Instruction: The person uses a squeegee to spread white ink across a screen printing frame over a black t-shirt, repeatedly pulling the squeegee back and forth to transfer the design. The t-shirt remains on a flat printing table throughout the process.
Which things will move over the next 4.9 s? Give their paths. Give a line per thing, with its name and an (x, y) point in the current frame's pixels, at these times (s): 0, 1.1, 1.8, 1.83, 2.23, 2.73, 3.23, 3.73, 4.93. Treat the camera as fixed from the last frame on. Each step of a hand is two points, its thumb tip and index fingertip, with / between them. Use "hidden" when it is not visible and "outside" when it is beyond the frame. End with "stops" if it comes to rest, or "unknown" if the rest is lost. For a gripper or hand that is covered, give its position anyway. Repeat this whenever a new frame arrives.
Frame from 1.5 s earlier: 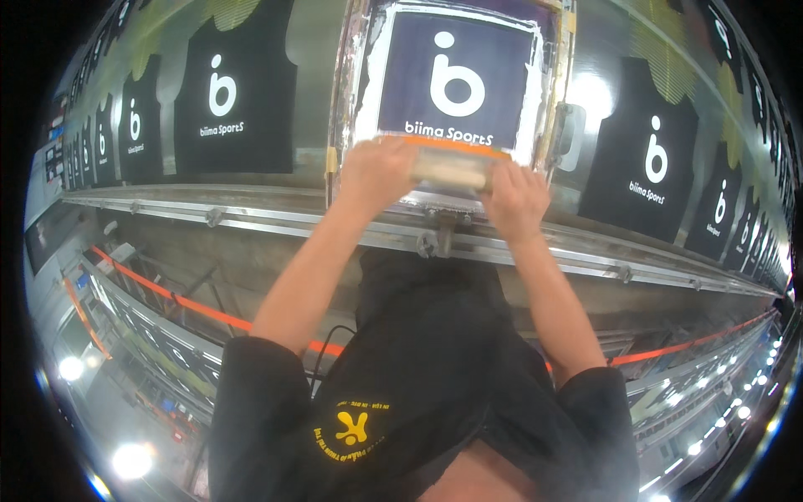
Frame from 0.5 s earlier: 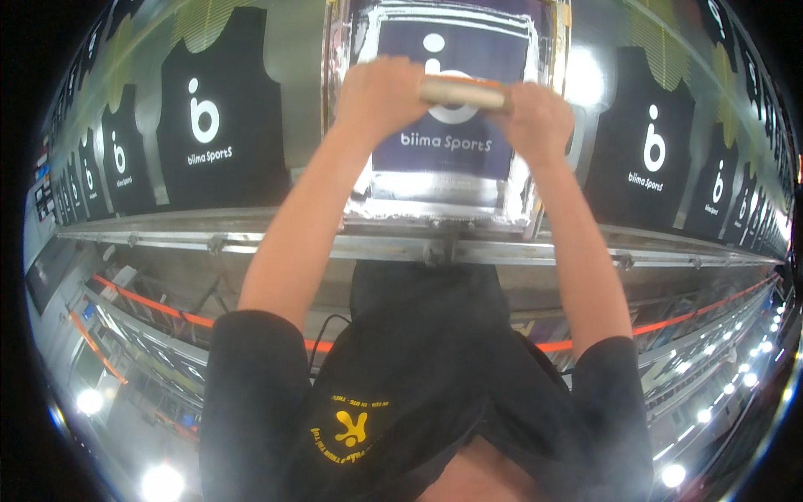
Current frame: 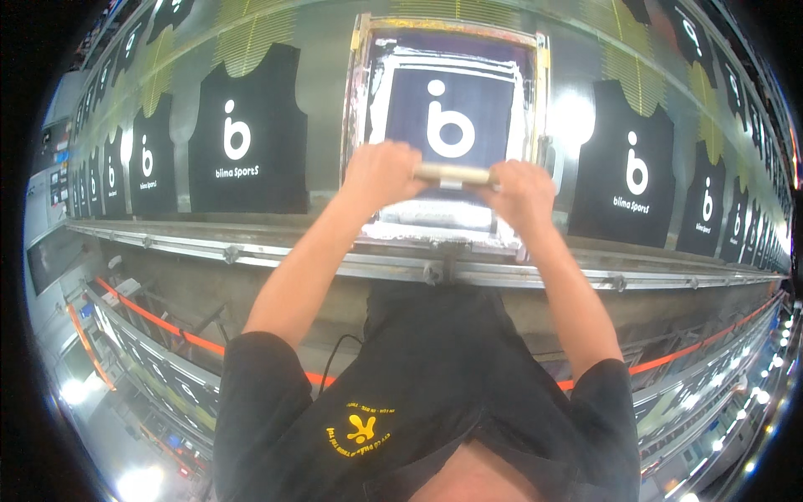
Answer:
wooden squeegee with orange blade: (452, 174) (453, 217) (473, 68) (474, 70) (446, 195) (450, 212) (449, 219) (466, 144) (451, 215)
left hand: (430, 181)/(408, 167) (419, 219)/(421, 205) (442, 78)/(442, 70) (441, 79)/(442, 70) (406, 195)/(427, 179) (422, 226)/(434, 205) (415, 224)/(423, 206) (416, 155)/(425, 137) (424, 219)/(431, 203)
right hand: (473, 185)/(497, 178) (484, 218)/(501, 203) (564, 145)/(567, 145) (565, 145)/(567, 144) (569, 123)/(575, 119) (575, 116)/(576, 114) (559, 132)/(567, 127) (549, 140)/(564, 136) (486, 210)/(505, 193)

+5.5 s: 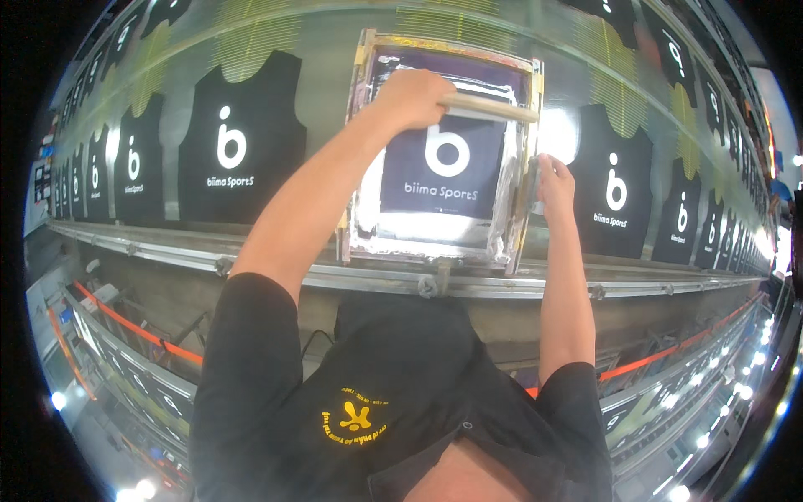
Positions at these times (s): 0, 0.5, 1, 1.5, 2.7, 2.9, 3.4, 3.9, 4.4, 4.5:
wooden squeegee with orange blade: (472, 104) (462, 107) (419, 233) (202, 182) (192, 173) (217, 163) (251, 90) (242, 103) (231, 208) (228, 199)
screen printing frame: (445, 148) (450, 153) (422, 143) (258, 141) (232, 158) (232, 151) (236, 142) (225, 147) stops
left hand: (440, 112)/(445, 104) (446, 122)/(440, 109) (395, 252)/(406, 225) (203, 208)/(199, 203) (196, 185)/(190, 191) (204, 179)/(207, 172) (230, 100)/(232, 94) (228, 117)/(218, 111) (215, 219)/(213, 206) (210, 210)/(207, 199)
right hand: (544, 154)/(541, 157) (555, 145)/(552, 148) (552, 127)/(552, 125) (351, 123)/(363, 118) (297, 129)/(324, 119) (298, 130)/(325, 119) (306, 135)/(334, 127) (254, 110)/(271, 98) (250, 214)/(253, 208) (243, 206)/(252, 198)

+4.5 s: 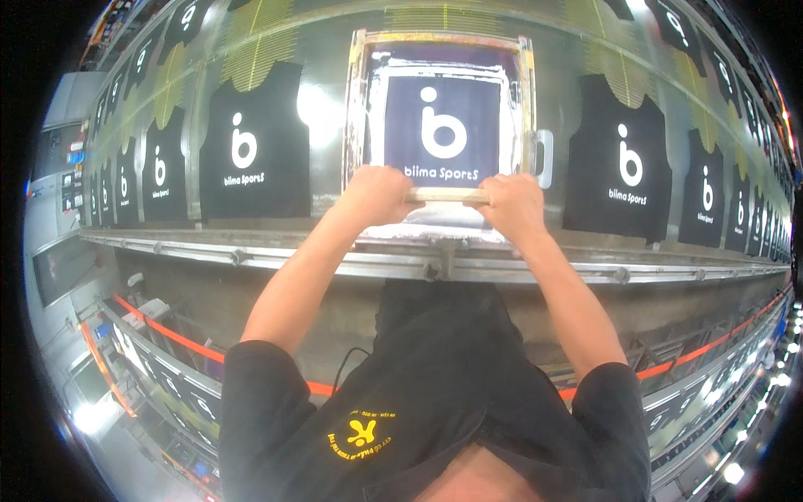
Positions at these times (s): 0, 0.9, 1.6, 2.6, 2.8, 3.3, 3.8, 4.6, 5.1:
wooden squeegee with orange blade: (445, 196) (448, 142) (430, 188) (455, 68) (453, 87) (426, 220) (256, 216) (259, 93) (252, 147)
screen printing frame: (442, 132) (442, 132) (442, 132) (446, 136) (446, 136) (427, 134) (276, 143) (247, 151) (247, 151)
left hand: (413, 208)/(402, 196) (425, 154)/(407, 143) (425, 203)/(392, 188) (436, 81)/(428, 70) (434, 103)/(425, 91) (389, 232)/(401, 212) (238, 230)/(246, 207) (243, 108)/(233, 107) (239, 160)/(236, 153)
right hand: (471, 205)/(487, 197) (470, 153)/(489, 145) (435, 205)/(466, 192) (553, 130)/(550, 137) (556, 122)/(553, 130) (548, 104)/(550, 105) (346, 125)/(356, 122) (272, 97)/(294, 79) (262, 155)/(272, 144)

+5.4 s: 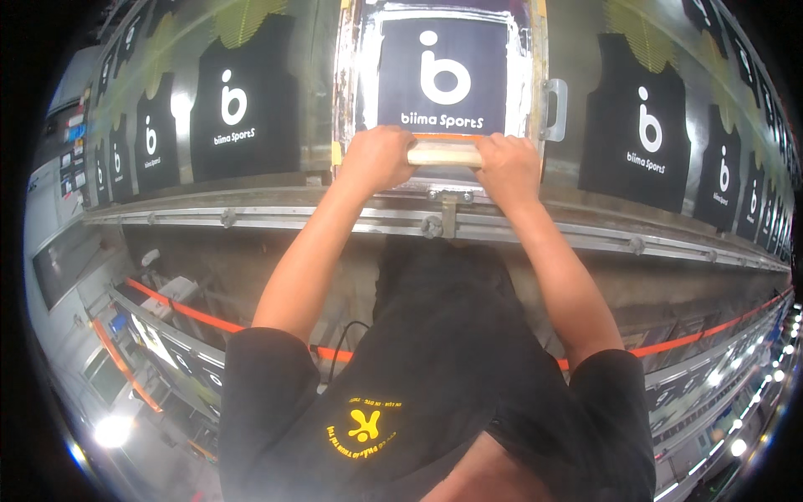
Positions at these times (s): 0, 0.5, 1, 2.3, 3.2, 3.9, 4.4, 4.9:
wooden squeegee with orange blade: (443, 151) (456, 50) (456, 38) (454, 22) (444, 164) (461, 22) (443, 120) (367, 165)
screen printing frame: (442, 80) (442, 80) (442, 80) (442, 80) (442, 80) (443, 81) (444, 85) (370, 78)
left hand: (409, 160)/(407, 147) (421, 62)/(406, 57) (428, 50)/(411, 41) (427, 33)/(410, 25) (407, 172)/(425, 155) (429, 30)/(433, 20) (411, 130)/(424, 109) (333, 185)/(345, 157)
right hand: (479, 165)/(482, 154) (480, 63)/(499, 57) (470, 49)/(496, 42) (469, 35)/(493, 26) (566, 115)/(570, 115) (560, 81)/(555, 90) (563, 61)/(556, 70) (498, 44)/(504, 44)

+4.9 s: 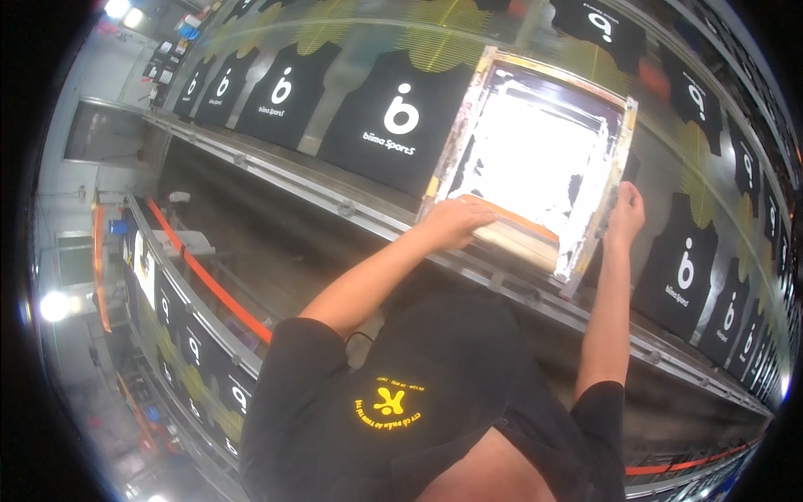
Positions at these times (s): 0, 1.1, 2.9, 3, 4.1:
wooden squeegee with orange blade: (507, 231) (429, 78) (427, 79) (424, 83) (427, 74)
screen printing frame: (532, 166) (404, 122) stops
left hand: (470, 233)/(493, 216) (405, 79)/(403, 73) (400, 80)/(394, 72) stops
right hand: (623, 183)/(622, 183) (474, 116)/(499, 119) (441, 92)/(457, 90) (438, 98)/(454, 96) (441, 90)/(456, 87)

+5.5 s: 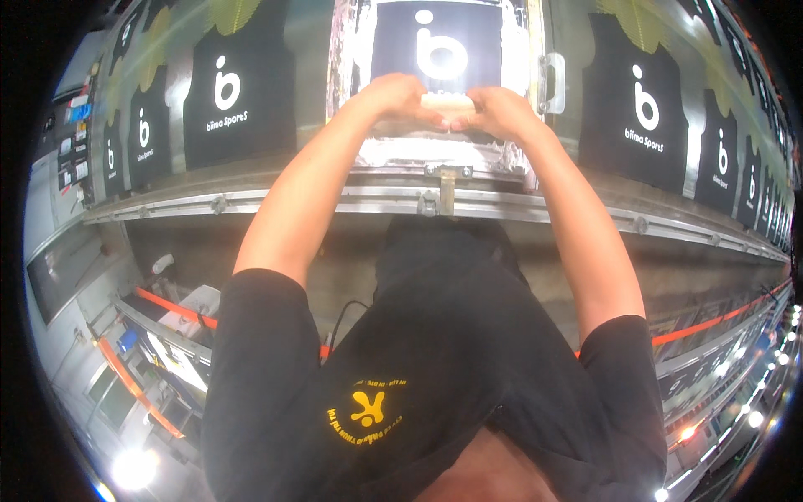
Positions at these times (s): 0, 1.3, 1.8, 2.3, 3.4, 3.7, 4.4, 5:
wooden squeegee with orange blade: (445, 107) outside (432, 142) (262, 153) (225, 29) (231, 41) (220, 152) (238, 38)
screen printing frame: (439, 63) (443, 64) (439, 62) (291, 79) (238, 94) stops
left hand: (444, 130)/(416, 113) (431, 8)/outside (409, 169)/(412, 138) (247, 172)/(253, 146) (215, 49)/(210, 48) (216, 59)/(211, 56) (201, 161)/(203, 153) (219, 56)/(215, 53)
right hand: (453, 129)/(476, 116) (564, 44)/(560, 53) (563, 26)/(560, 32) (373, 40)/(382, 39) (231, 27)/(257, 5) (247, 47)/(263, 38) (238, 151)/(244, 143) (253, 38)/(270, 25)

